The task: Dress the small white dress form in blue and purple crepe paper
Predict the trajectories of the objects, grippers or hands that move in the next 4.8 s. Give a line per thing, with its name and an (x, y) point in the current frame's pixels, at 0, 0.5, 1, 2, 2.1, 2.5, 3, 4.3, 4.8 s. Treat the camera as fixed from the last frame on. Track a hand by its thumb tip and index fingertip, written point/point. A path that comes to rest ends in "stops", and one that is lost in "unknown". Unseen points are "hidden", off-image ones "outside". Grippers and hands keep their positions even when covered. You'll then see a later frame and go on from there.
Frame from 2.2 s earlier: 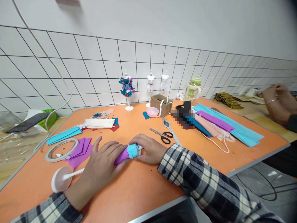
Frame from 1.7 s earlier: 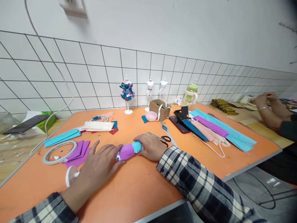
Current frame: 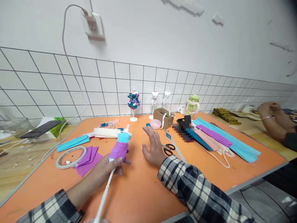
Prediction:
small dress form wrapped in blue and purple paper: (119, 152) (107, 146) (128, 134) (124, 138) (125, 135) (126, 134) (127, 135) (143, 125) (142, 124)
left hand: (125, 158)/(129, 158) (112, 152)/(116, 139) (140, 129)/(124, 107) (126, 115)/(126, 110) (129, 120)/(120, 104) (138, 132)/(118, 105) (136, 133)/(124, 107) unknown
right hand: (143, 147)/(139, 132) (116, 173)/(112, 172) (127, 164)/(121, 165) (127, 163)/(123, 165) (128, 162)/(123, 164) (128, 161)/(124, 164) (127, 161)/(125, 163) (142, 143)/(138, 143) (145, 143)/(142, 131)

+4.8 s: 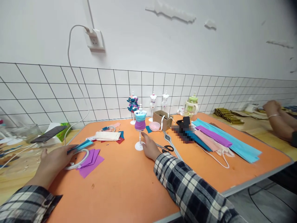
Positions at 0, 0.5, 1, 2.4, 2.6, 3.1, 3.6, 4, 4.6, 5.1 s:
folded light blue crepe paper: hidden (96, 139) (127, 159) (131, 153) (131, 151) (122, 151) (115, 153) (110, 147) (112, 151) (115, 151)
black-handled scissors: (164, 147) (164, 147) (164, 147) (164, 147) (164, 147) (161, 147) (162, 148) (149, 159) (132, 164) (133, 164)
right hand: (144, 144)/(140, 133) (135, 156)/(132, 148) (129, 161)/(132, 160) (143, 148)/(146, 148) (148, 144)/(150, 144) (160, 142)/(160, 142) (167, 151)/(164, 149) (155, 168)/(146, 160) (126, 179)/(129, 180) (127, 177)/(130, 179)

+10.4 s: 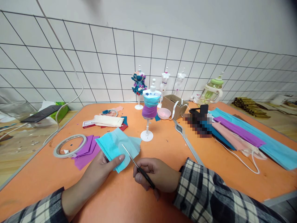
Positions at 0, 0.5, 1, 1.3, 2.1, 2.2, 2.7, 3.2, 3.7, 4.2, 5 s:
folded light blue crepe paper: (118, 147) (119, 149) (120, 150) (120, 151) (119, 153) (119, 153) (121, 152) (121, 151) (122, 152) (121, 153) (122, 155)
left hand: (125, 154)/(125, 145) (123, 153)/(124, 147) (121, 149)/(125, 147) (123, 151)/(126, 147) (120, 149)/(126, 142) (121, 150)/(127, 143) (123, 151)/(128, 146) (122, 149)/(127, 145) (123, 152)/(126, 146) (124, 150)/(129, 143) (120, 147)/(124, 143)

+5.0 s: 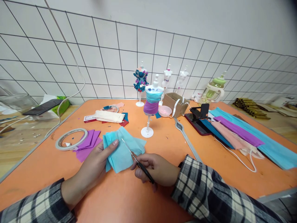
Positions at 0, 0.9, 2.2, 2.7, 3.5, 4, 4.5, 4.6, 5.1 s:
left hand: (122, 141)/(125, 138) (124, 147)/(126, 146) (123, 147)/(127, 146) (126, 148)/(125, 144) (125, 145)/(123, 133) (125, 146)/(119, 128) (125, 144)/(128, 140) (125, 143)/(129, 141) (124, 144)/(130, 144)
right hand: (132, 177)/(131, 172) (130, 177)/(132, 170) (129, 177)/(133, 172) (129, 177)/(134, 173) (129, 180)/(134, 175) (129, 179)/(137, 175) (130, 176)/(133, 172) (130, 174)/(134, 172) (130, 173)/(137, 171)

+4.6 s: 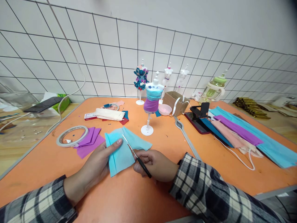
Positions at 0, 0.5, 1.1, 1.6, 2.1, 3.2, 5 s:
folded light blue crepe paper: (124, 150) (125, 151) (125, 151) (126, 151) (127, 153) (128, 153) (128, 158)
left hand: (125, 141)/(129, 139) (124, 141)/(130, 141) (124, 142)/(129, 141) (125, 144)/(130, 144) (126, 146)/(130, 143) (128, 148)/(131, 144) (129, 148)/(135, 147)
right hand: (130, 171)/(134, 169) (130, 169)/(137, 168) (130, 173)/(141, 171) (130, 173)/(143, 169) (131, 177)/(138, 168) (130, 176)/(132, 167) unknown

